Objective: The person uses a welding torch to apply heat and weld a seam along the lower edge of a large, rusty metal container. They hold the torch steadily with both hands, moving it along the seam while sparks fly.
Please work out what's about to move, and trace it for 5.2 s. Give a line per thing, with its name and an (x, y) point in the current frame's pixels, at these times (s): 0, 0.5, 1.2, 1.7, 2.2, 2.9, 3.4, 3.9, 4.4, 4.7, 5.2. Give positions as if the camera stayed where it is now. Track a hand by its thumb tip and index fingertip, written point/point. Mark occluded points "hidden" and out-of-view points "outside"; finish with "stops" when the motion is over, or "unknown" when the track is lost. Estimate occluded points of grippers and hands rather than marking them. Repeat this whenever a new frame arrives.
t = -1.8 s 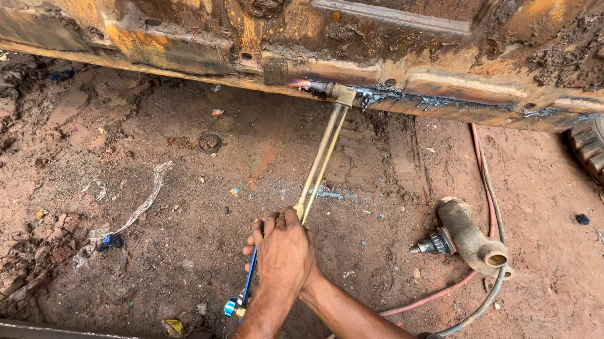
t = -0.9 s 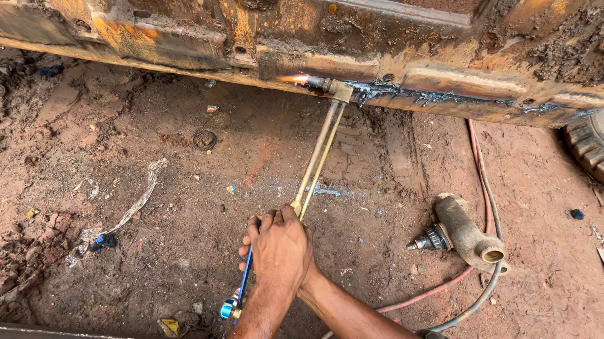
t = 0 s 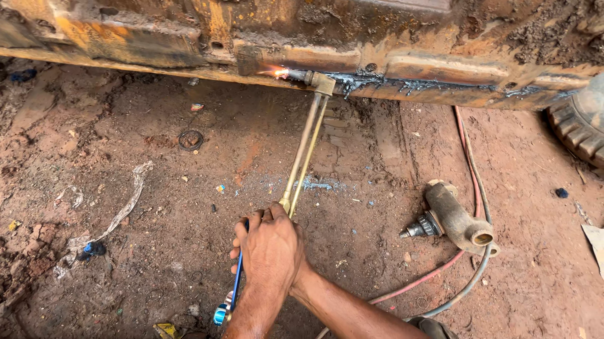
right hand: (263, 222)/(244, 227) (267, 221)/(246, 227) (271, 221)/(247, 224) (269, 222)/(247, 222) (273, 221)/(250, 223) (276, 219)/(250, 225) (271, 222)/(249, 225) (274, 221)/(248, 225) stops

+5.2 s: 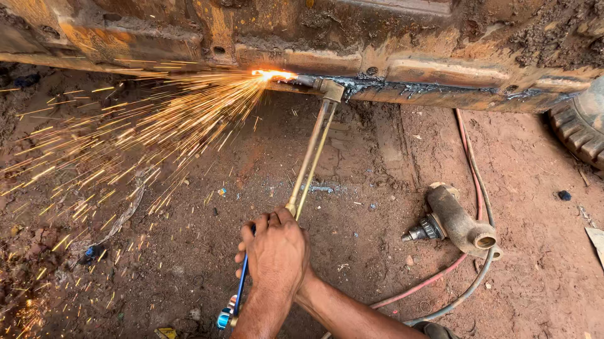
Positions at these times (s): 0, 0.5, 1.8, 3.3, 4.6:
right hand: (279, 223)/(250, 230) (275, 222)/(248, 228) (271, 226)/(248, 229) (263, 232)/(247, 231) (262, 233)/(246, 233)

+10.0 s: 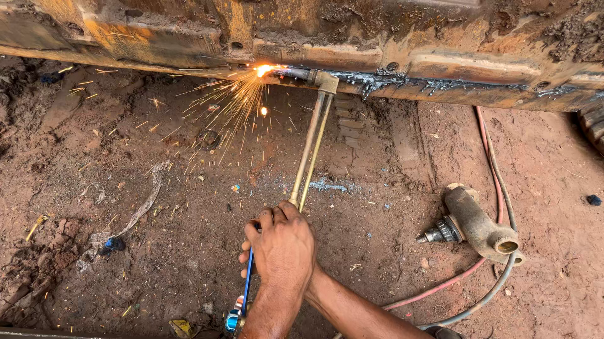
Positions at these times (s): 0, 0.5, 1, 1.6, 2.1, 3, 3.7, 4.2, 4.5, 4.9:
brass gas torch with blue lever: (298, 196) (296, 197) (296, 196) (281, 201) (233, 216) (275, 194) (268, 196) stops
left hand: (294, 224)/(280, 208) (292, 224)/(280, 215) (292, 224)/(278, 211) (282, 228)/(270, 227) (249, 231)/(234, 238) (271, 232)/(251, 198) (259, 226)/(247, 204) stops

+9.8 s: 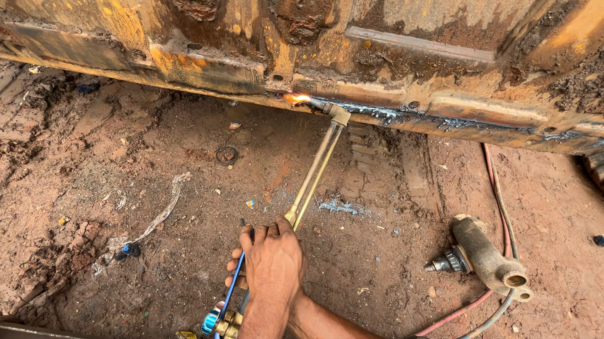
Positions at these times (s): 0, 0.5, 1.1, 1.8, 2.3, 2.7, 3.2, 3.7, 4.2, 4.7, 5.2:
left hand: (282, 242)/(275, 219) (282, 241)/(274, 218) (284, 241)/(276, 221) (286, 240)/(276, 219) (284, 243)/(277, 223) (285, 243)/(276, 223) (283, 243)/(275, 224) (291, 233)/(283, 231) (291, 235)/(284, 245) (296, 237)/(289, 242) (297, 233)/(288, 231)

